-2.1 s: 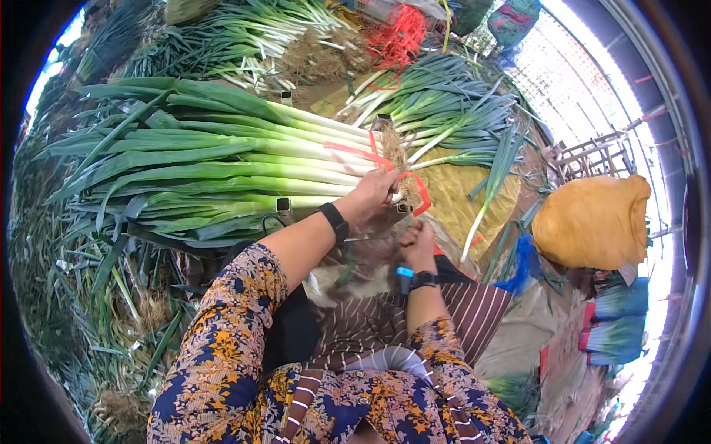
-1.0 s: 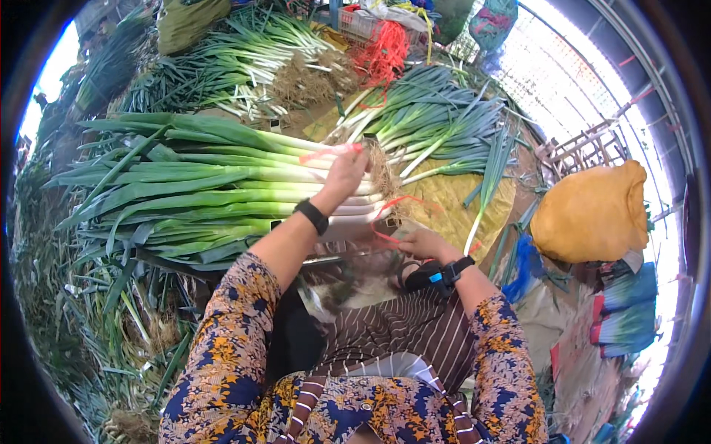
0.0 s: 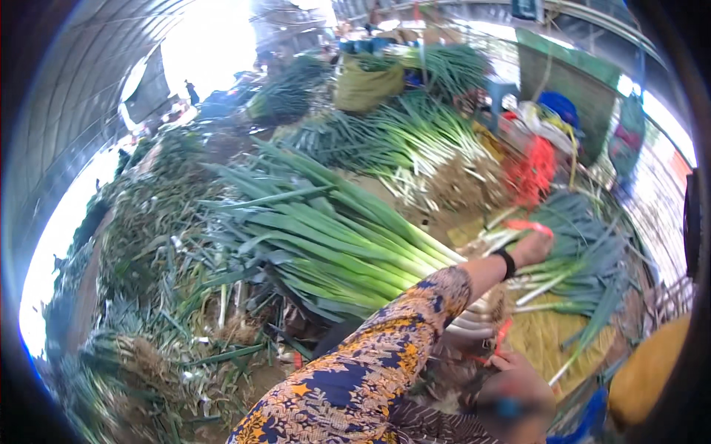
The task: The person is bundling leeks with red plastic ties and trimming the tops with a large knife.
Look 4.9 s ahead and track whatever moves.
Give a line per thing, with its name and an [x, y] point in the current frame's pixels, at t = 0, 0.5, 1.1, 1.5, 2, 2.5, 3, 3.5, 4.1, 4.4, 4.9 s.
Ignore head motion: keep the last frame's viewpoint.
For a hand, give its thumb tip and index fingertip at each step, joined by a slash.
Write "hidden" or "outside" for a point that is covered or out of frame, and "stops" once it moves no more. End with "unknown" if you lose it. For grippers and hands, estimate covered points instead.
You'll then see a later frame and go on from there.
red plastic tie: [502, 331] [476, 296] [482, 312] [478, 310] [475, 306] [478, 301] [479, 304] [474, 299] [476, 311] [478, 310] [473, 306]
left hand: [532, 225]/[530, 226] [470, 329]/[477, 328] [480, 299]/[484, 301] [474, 315]/[475, 313] [476, 315]/[474, 325] [481, 314]/[477, 324] [476, 321]/[472, 329] [467, 305]/[467, 316] [468, 323]/[466, 326] [467, 341]/[456, 344] [460, 361]/[453, 361]
right hand: [484, 348]/[481, 351] [465, 315]/[462, 311] [472, 330]/[469, 335] [506, 293]/[500, 302] [469, 283]/[470, 290] [480, 288]/[479, 293] [480, 306]/[478, 299] [482, 291]/[473, 294] [498, 295]/[496, 306] [501, 262]/[500, 273] [486, 255]/[485, 265]

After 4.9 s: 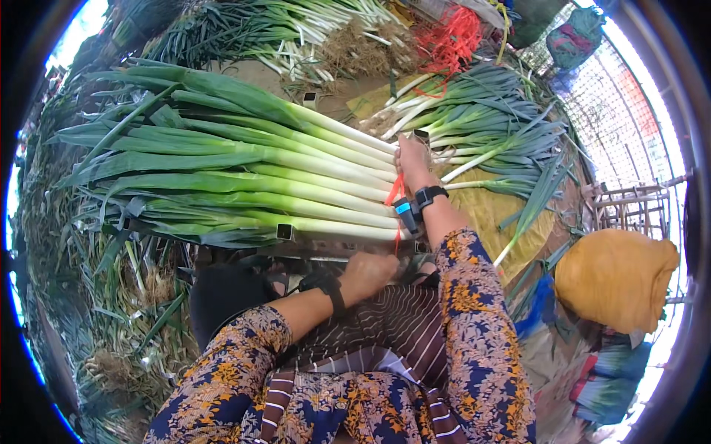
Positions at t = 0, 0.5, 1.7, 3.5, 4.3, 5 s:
red plastic tie: [394, 196] [396, 193] [393, 190] [391, 222] [404, 174] [401, 168]
left hand: [392, 267]/[384, 268] [418, 278]/[397, 277] [412, 298]/[398, 293] [395, 209]/[395, 201] [411, 220]/[404, 217] [424, 227]/[420, 223]
right hand: [401, 132]/[401, 144] [406, 125]/[410, 139] [403, 120]/[400, 135] [393, 238]/[380, 247] [315, 244]/[304, 232] [357, 223]/[352, 211]

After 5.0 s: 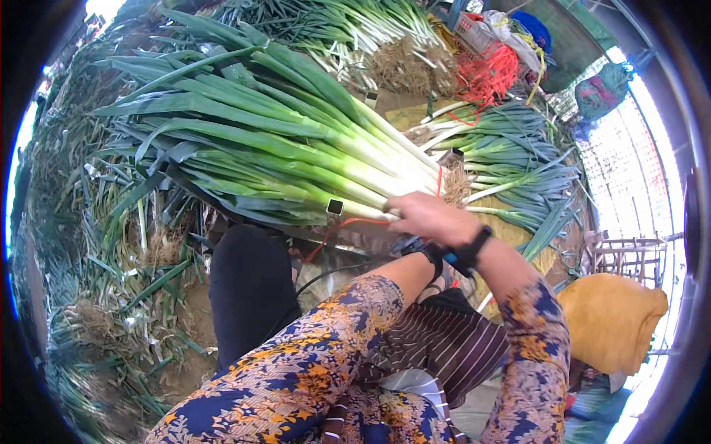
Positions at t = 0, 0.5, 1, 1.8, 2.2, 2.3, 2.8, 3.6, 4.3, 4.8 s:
red plastic tie: [439, 183] [441, 184] [439, 206] [440, 198] [440, 201] [438, 205] [441, 204] [432, 198] [434, 221] [443, 206]
left hand: [443, 242]/[440, 238] [443, 248]/[440, 243] [438, 243]/[437, 236] [438, 244]/[435, 239] [437, 242]/[434, 237] [438, 241]/[436, 235] [439, 241]/[438, 236] [434, 242]/[433, 237] [422, 219]/[417, 220] [428, 222]/[417, 220]
right hand: [399, 220]/[395, 208] [370, 213]/[375, 208] [466, 169]/[462, 174] [431, 191]/[438, 195] [437, 186]/[441, 185] [442, 177]/[446, 177] [434, 193]/[445, 187] [449, 190]/[445, 191] [463, 229]/[461, 235] [444, 228]/[439, 231]

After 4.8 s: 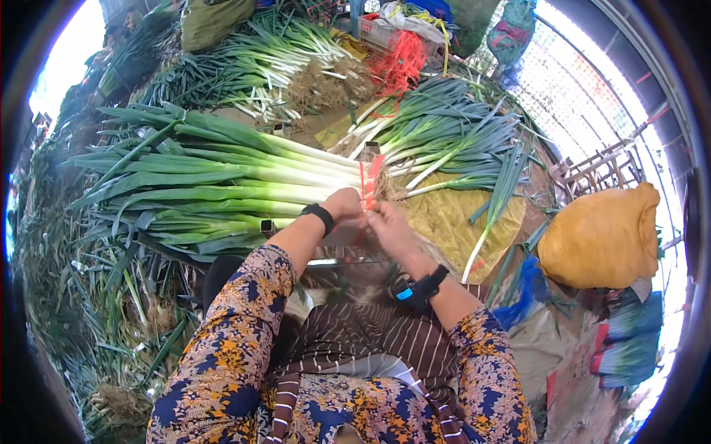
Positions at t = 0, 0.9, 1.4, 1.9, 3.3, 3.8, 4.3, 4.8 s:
red plastic tie: [366, 193] [358, 200] [358, 199] [353, 206] [360, 205] [360, 211] [356, 213] [364, 170]
left hand: [362, 213]/[353, 215] [353, 213]/[354, 212] [350, 214]/[350, 211] [354, 203]/[356, 198] [361, 203]/[357, 196] [348, 214]/[346, 213] [344, 202]/[341, 202] [355, 159]/[365, 170]
right hand: [368, 212]/[367, 216] [358, 219]/[355, 216] [364, 212]/[360, 207] [356, 222]/[359, 214] [384, 198]/[385, 197] [401, 203]/[401, 202] [387, 197]/[391, 193] [375, 192]/[374, 197]

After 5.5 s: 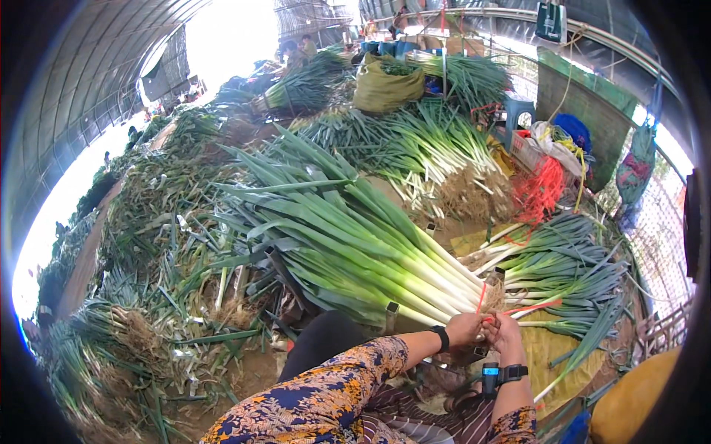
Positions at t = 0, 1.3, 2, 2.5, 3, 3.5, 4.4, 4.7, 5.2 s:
red plastic tie: [487, 315] [476, 312] [469, 303] [469, 326] [468, 323] [469, 323] [468, 329] [464, 330] [476, 323]
left hand: [483, 327]/[484, 320] [471, 322]/[474, 315] [464, 319]/[465, 315] [457, 337]/[459, 334] [458, 333]/[454, 331] [457, 335]/[455, 334] [462, 346]/[458, 348] [456, 351]/[454, 352] [445, 361]/[447, 350]
right hand: [498, 308]/[493, 309] [476, 325]/[475, 318] [469, 316]/[472, 314] [491, 310]/[492, 309] [478, 315]/[476, 313] [473, 321]/[470, 318] [480, 308]/[484, 307] [476, 307]/[478, 307] [534, 338]/[539, 327]

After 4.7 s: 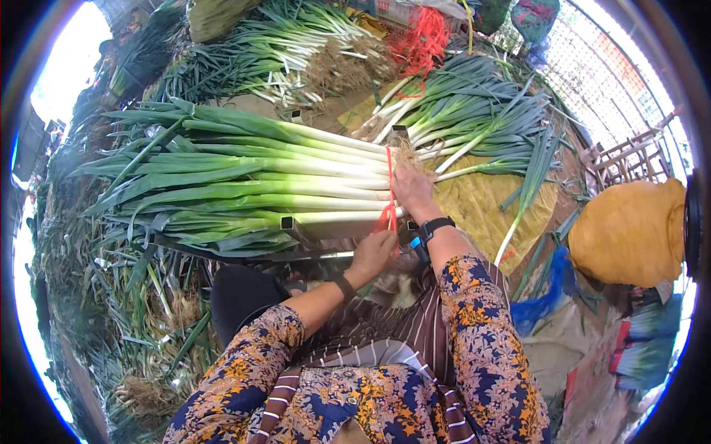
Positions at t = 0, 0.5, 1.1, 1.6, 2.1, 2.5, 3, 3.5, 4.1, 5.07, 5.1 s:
red plastic tie: [390, 209] [402, 194] stops
red plastic bag: hidden hidden [458, 308] [460, 304] [482, 313] [474, 301] [499, 289] [462, 259] [428, 290] [422, 282] [421, 284]
left hand: [394, 234]/[393, 235] [389, 248]/[385, 235] [392, 263]/[396, 261] [372, 265]/[376, 265] [393, 254]/[394, 256] [384, 264]/[384, 261] [448, 290]/[453, 274] [445, 276]/[449, 258] [439, 275]/[436, 263] [401, 273]/[405, 254] [400, 272]/[404, 254]
right hand: [395, 178]/[398, 178] [477, 195]/[477, 180] [460, 353]/[458, 351] [469, 321]/[466, 323] [519, 335]/[515, 332] [470, 316]/[472, 311] [513, 283]/[518, 279] [442, 301]/[459, 277] [432, 293]/[440, 274] [472, 267]/[476, 253] [473, 268]/[473, 255]

